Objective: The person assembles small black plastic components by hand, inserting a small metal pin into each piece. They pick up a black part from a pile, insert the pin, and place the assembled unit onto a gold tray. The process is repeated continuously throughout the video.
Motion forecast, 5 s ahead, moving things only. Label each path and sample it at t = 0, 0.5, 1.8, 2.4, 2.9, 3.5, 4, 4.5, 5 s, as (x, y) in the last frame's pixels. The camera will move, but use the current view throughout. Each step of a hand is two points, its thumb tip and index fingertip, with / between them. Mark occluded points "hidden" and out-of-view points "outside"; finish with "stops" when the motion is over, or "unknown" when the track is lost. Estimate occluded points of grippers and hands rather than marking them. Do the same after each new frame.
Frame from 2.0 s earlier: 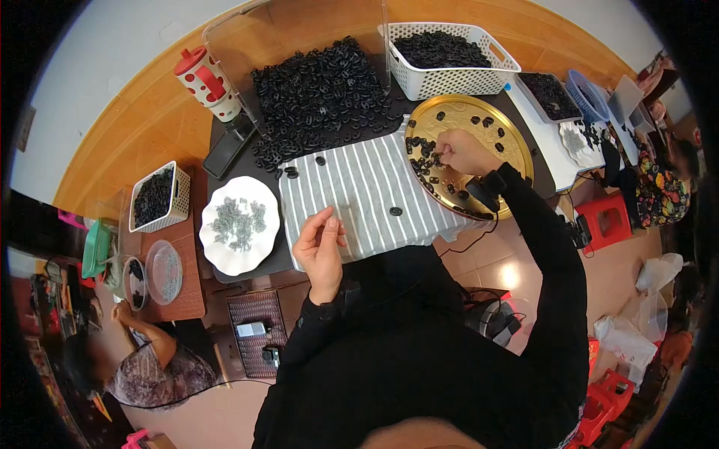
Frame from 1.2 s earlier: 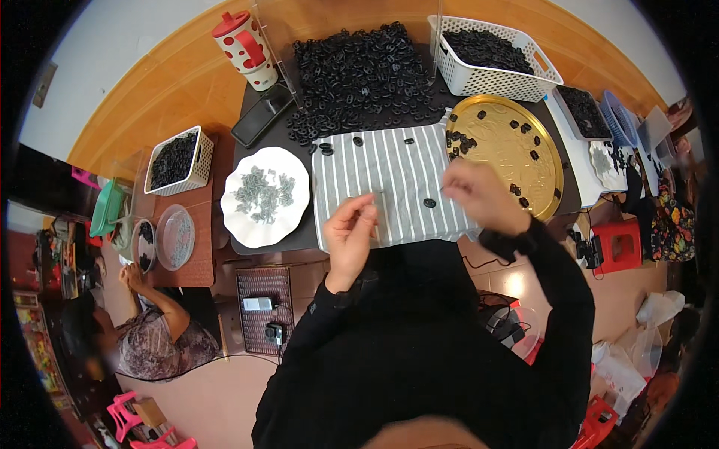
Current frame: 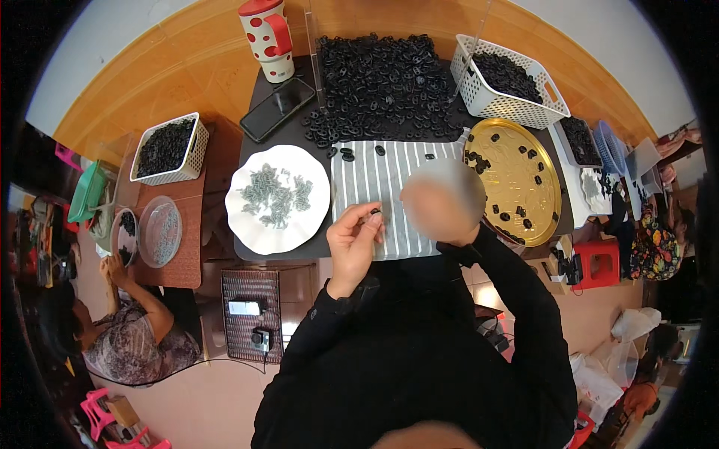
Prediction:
black oval plastic cap: hidden hidden hidden hidden hidden (444, 219) (439, 215) (416, 206) (411, 208)
small black plastic clip piece: (375, 211) (388, 207) (402, 210) (404, 212) (401, 207) (403, 210) (408, 214) stops
left hand: (377, 216)/(381, 205) (391, 213)/(394, 201) (397, 214)/(402, 202) (397, 214)/(403, 203) (397, 210)/(402, 198) (398, 211)/(403, 204) (402, 214)/(406, 200) stops
right hand: (417, 204)/(407, 199) (422, 207)/(418, 205) (420, 205)/(415, 207) (411, 207)/(410, 207) (430, 207)/(424, 197) (447, 224)/(446, 216) (444, 219)/(439, 210) (421, 207)/(414, 200) (418, 210)/(410, 203)

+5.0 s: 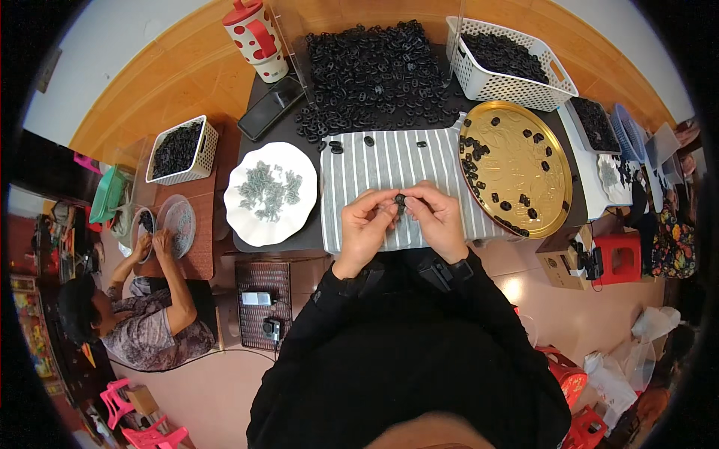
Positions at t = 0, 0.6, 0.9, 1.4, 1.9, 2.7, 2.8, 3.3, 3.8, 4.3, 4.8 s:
left hand: (395, 207)/(399, 192) (392, 207)/(396, 192) (393, 210)/(395, 195) (392, 210)/(394, 200) (396, 211)/(399, 194) (392, 208)/(397, 194) (393, 208)/(398, 194) (392, 208)/(397, 194) (392, 209)/(397, 195) (385, 204)/(389, 190) (354, 191)/(353, 178)
right hand: (409, 200)/(401, 194) (401, 210)/(400, 192) (404, 211)/(401, 193) (404, 211)/(399, 195) (411, 212)/(406, 198) (523, 153)/(519, 143) (524, 150)/(520, 139) (500, 147)/(498, 137) (483, 152)/(481, 143) (485, 180)/(480, 177) (428, 214)/(429, 206)

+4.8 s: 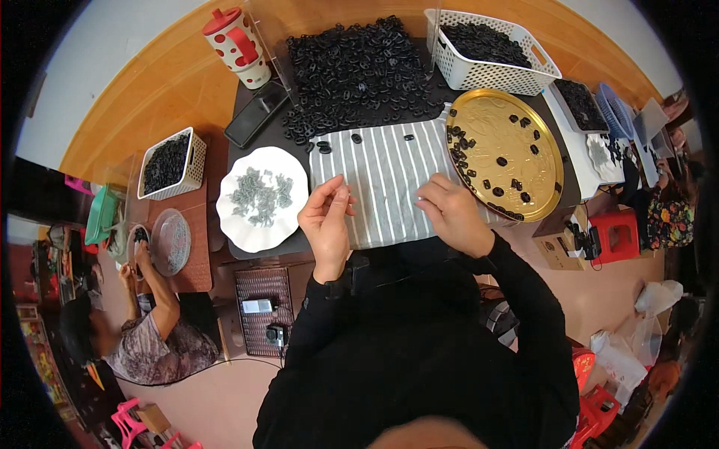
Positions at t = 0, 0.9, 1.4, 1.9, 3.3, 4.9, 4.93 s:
small black plastic clip piece: hidden hidden (427, 206) hidden (403, 203) stops
left hand: (345, 189)/(343, 176) (385, 202)/(389, 197) (385, 193)/(384, 196) (420, 215)/(424, 206) (400, 209)/(400, 186) (393, 207)/(393, 187) (394, 207)/(394, 187)
right hand: (422, 206)/(422, 198) (398, 201)/(395, 192) (431, 188)/(430, 181) (445, 189)/(442, 190) (411, 197)/(409, 200) (499, 190)/(497, 186) (499, 189)/(497, 185)

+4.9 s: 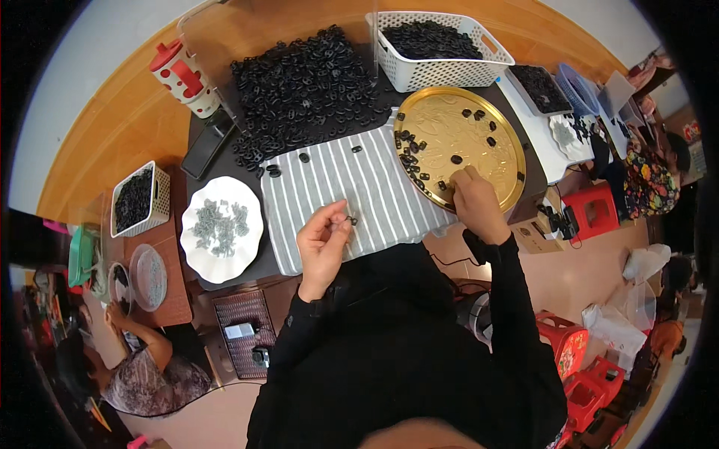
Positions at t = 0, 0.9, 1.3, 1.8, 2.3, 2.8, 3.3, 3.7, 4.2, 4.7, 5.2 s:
small black plastic clip piece: (353, 221) (352, 219) (363, 212) (363, 210) (358, 210) (357, 207) (355, 210) (355, 211) hidden hidden hidden
black oval plastic cap: hidden (378, 208) (370, 193) (362, 201) (356, 205) (356, 205) (353, 207) (355, 209) hidden hidden hidden
left hand: (348, 222)/(345, 202) (347, 222)/(345, 202) (359, 216)/(358, 194) (358, 216)/(357, 194) (355, 215)/(357, 196) (353, 214)/(353, 195) stops
right hand: (455, 188)/(453, 184) (390, 211)/(386, 207) (380, 194)/(377, 191) (373, 200)/(369, 198) (367, 206)/(366, 205) (361, 216)/(359, 200) (364, 214)/(358, 202) (362, 217)/(357, 205) (469, 65)/(464, 62) (497, 133)/(495, 135) (496, 121)/(497, 125)

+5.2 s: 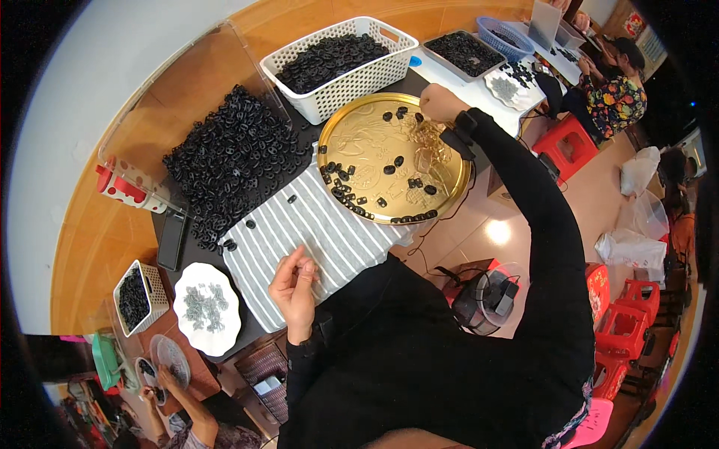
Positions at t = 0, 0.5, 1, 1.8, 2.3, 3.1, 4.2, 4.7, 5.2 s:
right hand: (428, 108)/(431, 112) (422, 114)/(419, 113) (461, 153)/(457, 147) (455, 143)/(449, 136) (460, 159)/(456, 150) (469, 167)/(464, 162) (453, 204)/(446, 198) (453, 217)/(445, 210) (367, 250)/(367, 247)

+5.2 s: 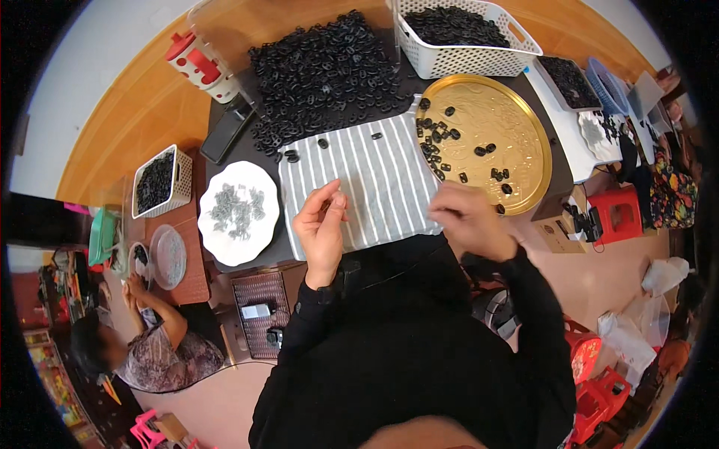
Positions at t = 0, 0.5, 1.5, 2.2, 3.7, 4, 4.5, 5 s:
small black plastic clip piece: (376, 136) (376, 136) hidden (382, 213) (368, 204) stops
left hand: (341, 199)/(338, 181) (335, 199)/(333, 185) (340, 204)/(338, 188) (367, 223)/(371, 205) (367, 209)/(371, 194) (368, 208)/(368, 187) (368, 212)/(370, 191) (367, 212)/(372, 194)
right hand: (435, 215)/(437, 212) (487, 144)/(484, 137) (388, 129)/(388, 127) (397, 213)/(394, 211) (392, 200)/(386, 199) (382, 202)/(377, 193) stops

